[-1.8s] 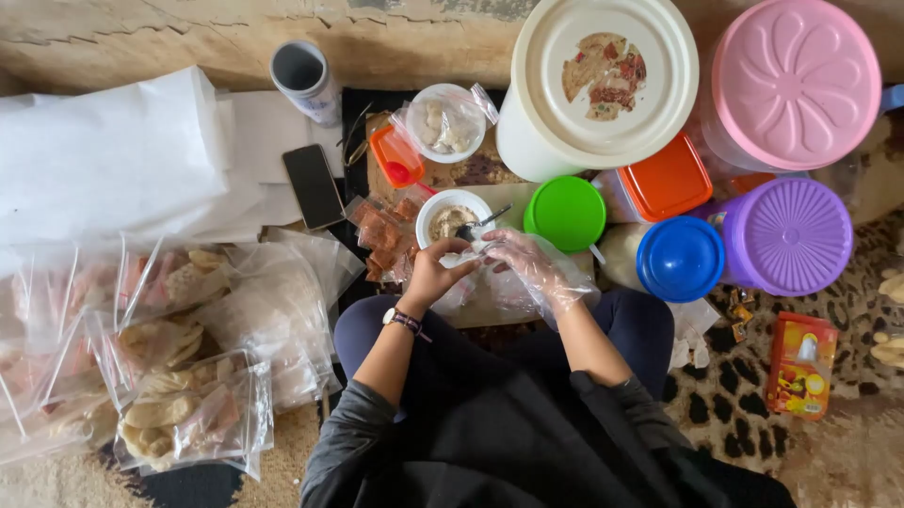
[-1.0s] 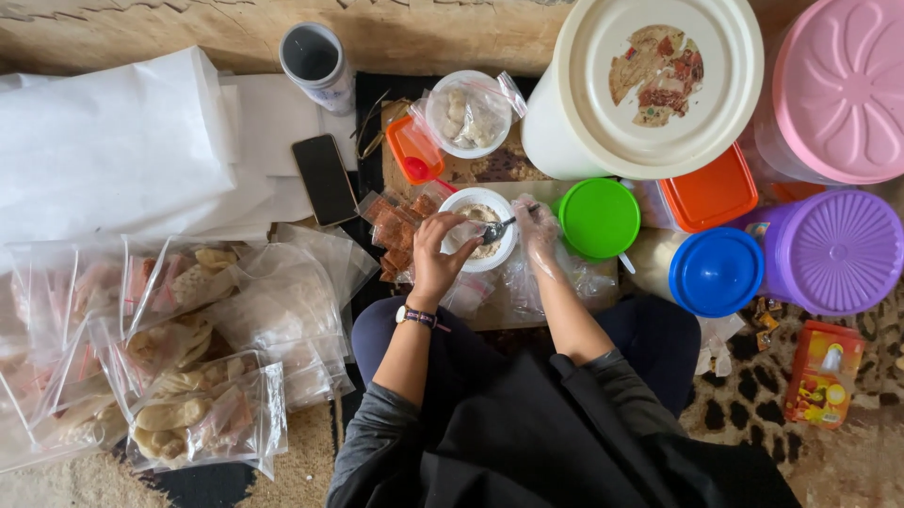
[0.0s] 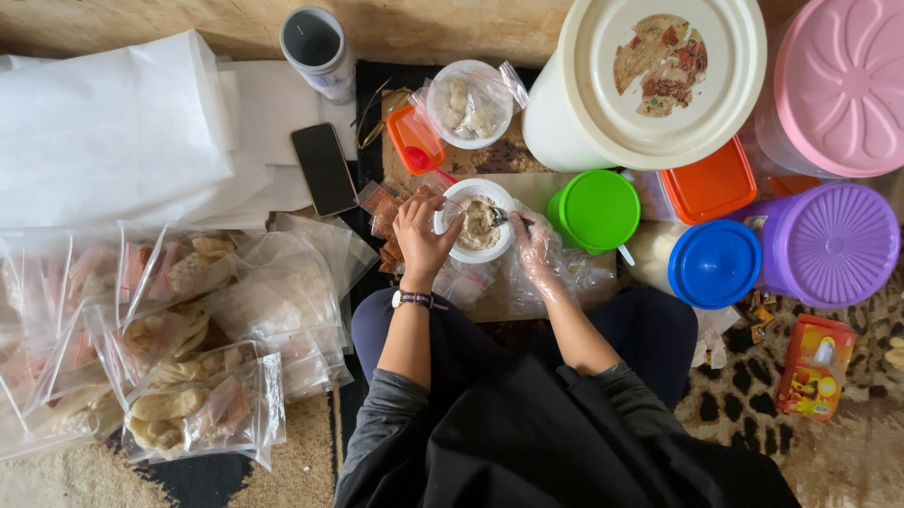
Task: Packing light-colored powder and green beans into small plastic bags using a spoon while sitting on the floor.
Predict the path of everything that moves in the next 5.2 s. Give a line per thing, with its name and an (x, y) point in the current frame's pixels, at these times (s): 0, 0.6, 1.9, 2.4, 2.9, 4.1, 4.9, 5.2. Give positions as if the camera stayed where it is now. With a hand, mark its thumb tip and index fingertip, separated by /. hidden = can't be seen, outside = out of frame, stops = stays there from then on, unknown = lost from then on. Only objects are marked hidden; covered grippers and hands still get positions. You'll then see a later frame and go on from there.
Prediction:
left hand: (462, 218)/(444, 202) (462, 222)/(445, 200) (466, 234)/(458, 206) (469, 234)/(461, 208) (474, 237)/(466, 209) (469, 227)/(458, 194) (458, 208)/(445, 190) (461, 208)/(441, 188)
right hand: (512, 214)/(517, 212) (508, 219)/(513, 223) (537, 209)/(532, 210) (528, 201)/(524, 204) (517, 200)/(516, 201) (464, 222)/(465, 214) (536, 209)/(534, 203) (511, 221)/(517, 218)

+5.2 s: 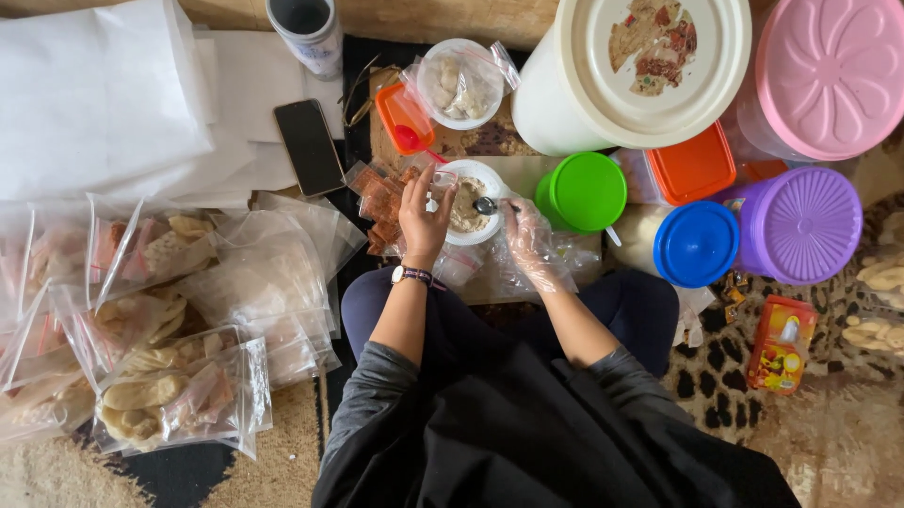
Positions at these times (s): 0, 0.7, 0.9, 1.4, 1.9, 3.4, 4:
metal spoon: (496, 206) (505, 208) (516, 195) (501, 188) hidden (487, 210) (487, 210)
small clear plastic bag: (441, 188) (446, 187) (450, 188) (458, 196) (458, 203) (459, 198) (470, 196)
left hand: (452, 187)/(432, 166) (451, 197)/(439, 167) (453, 200)/(444, 168) (463, 208)/(456, 177) (463, 207)/(454, 175) (463, 217)/(441, 176) (461, 199)/(456, 206)
right hand: (501, 201)/(507, 198) (519, 199)/(515, 211) (540, 190)/(535, 195) (515, 184)/(512, 181) (473, 203)/(472, 201) (485, 196)/(487, 193) (493, 202)/(493, 202)

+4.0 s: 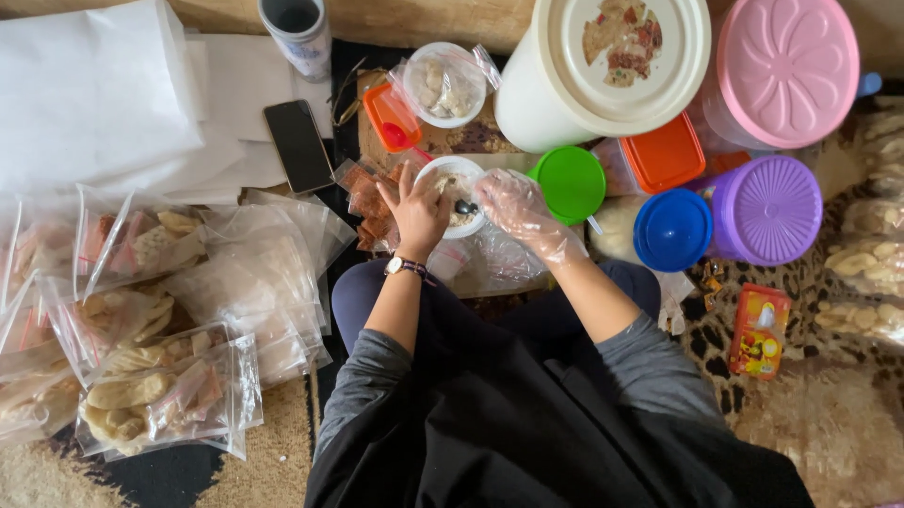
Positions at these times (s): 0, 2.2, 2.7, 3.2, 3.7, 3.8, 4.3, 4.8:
small clear plastic bag: (456, 189) (567, 286) (508, 258) (479, 231) (490, 249) (491, 252) (488, 260) (489, 264)
right hand: (479, 193)/(479, 193) (603, 283)/(603, 275) (538, 257)/(538, 252) (507, 240)/(505, 229) (507, 253)/(511, 251) (514, 252)/(516, 251) (492, 289)/(502, 265) (508, 285)/(510, 266)

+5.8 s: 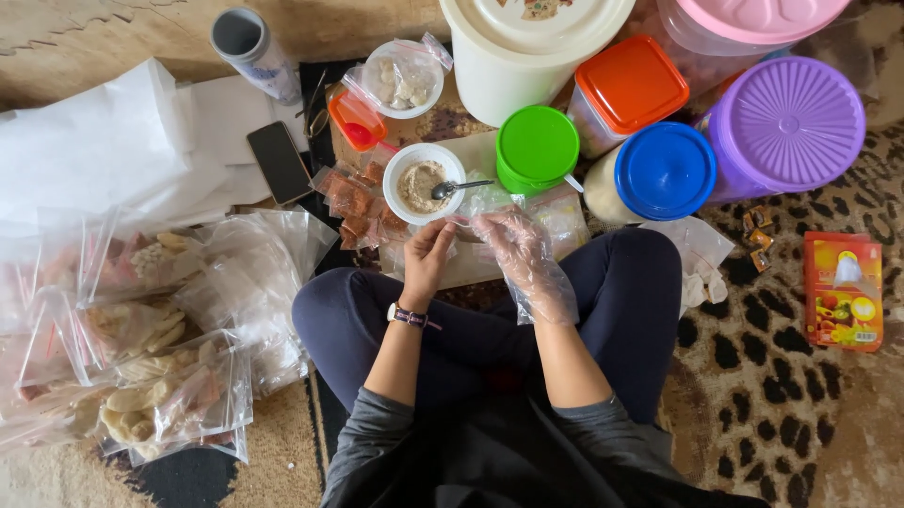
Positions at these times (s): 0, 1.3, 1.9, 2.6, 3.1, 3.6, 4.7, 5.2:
left hand: (457, 222)/(463, 216) (453, 226)/(456, 224) (458, 228)/(459, 226) (458, 230)/(459, 232) (462, 232)/(462, 235) (465, 233)/(465, 236) (464, 235)/(465, 238) (454, 228)/(455, 228)
right hand: (470, 217)/(473, 220) (478, 227)/(486, 228) (472, 236)/(479, 231) (468, 238)/(476, 230) (468, 236)/(476, 228) (472, 235)/(477, 229) (479, 241)/(488, 237) (473, 234)/(480, 231)

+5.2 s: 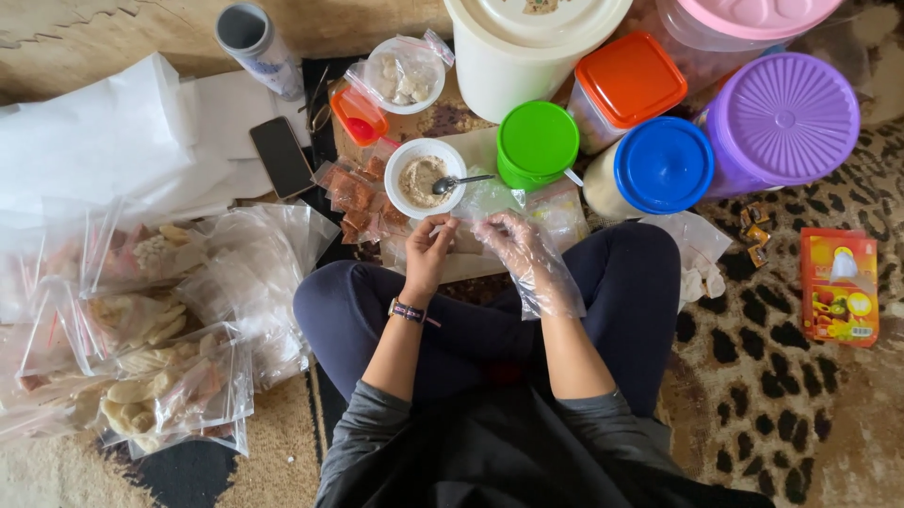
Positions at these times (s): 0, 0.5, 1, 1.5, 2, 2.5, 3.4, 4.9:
left hand: (455, 222)/(455, 222) (467, 228)/(465, 224) (467, 231)/(462, 221) (467, 229)/(461, 222) (476, 235)/(465, 225) (471, 238)/(462, 232) (475, 239)/(467, 234) (479, 222)/(473, 218)

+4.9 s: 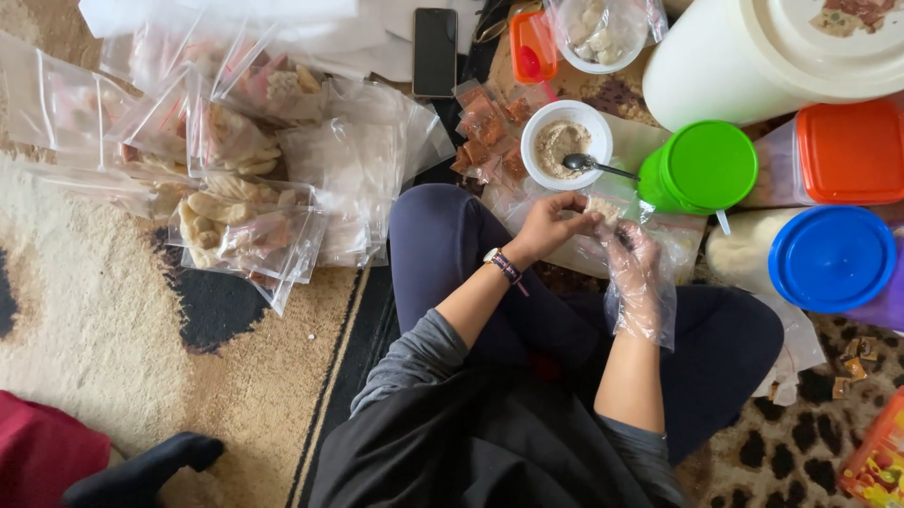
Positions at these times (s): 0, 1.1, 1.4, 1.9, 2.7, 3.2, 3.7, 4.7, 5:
right hand: (594, 218)/(599, 232) (607, 221)/(606, 224) (611, 220)/(610, 225) (615, 222)/(616, 222) (618, 218)/(616, 223) (620, 217)/(616, 222) (611, 218)/(609, 220) (622, 216)/(620, 230) (617, 214)/(622, 231)

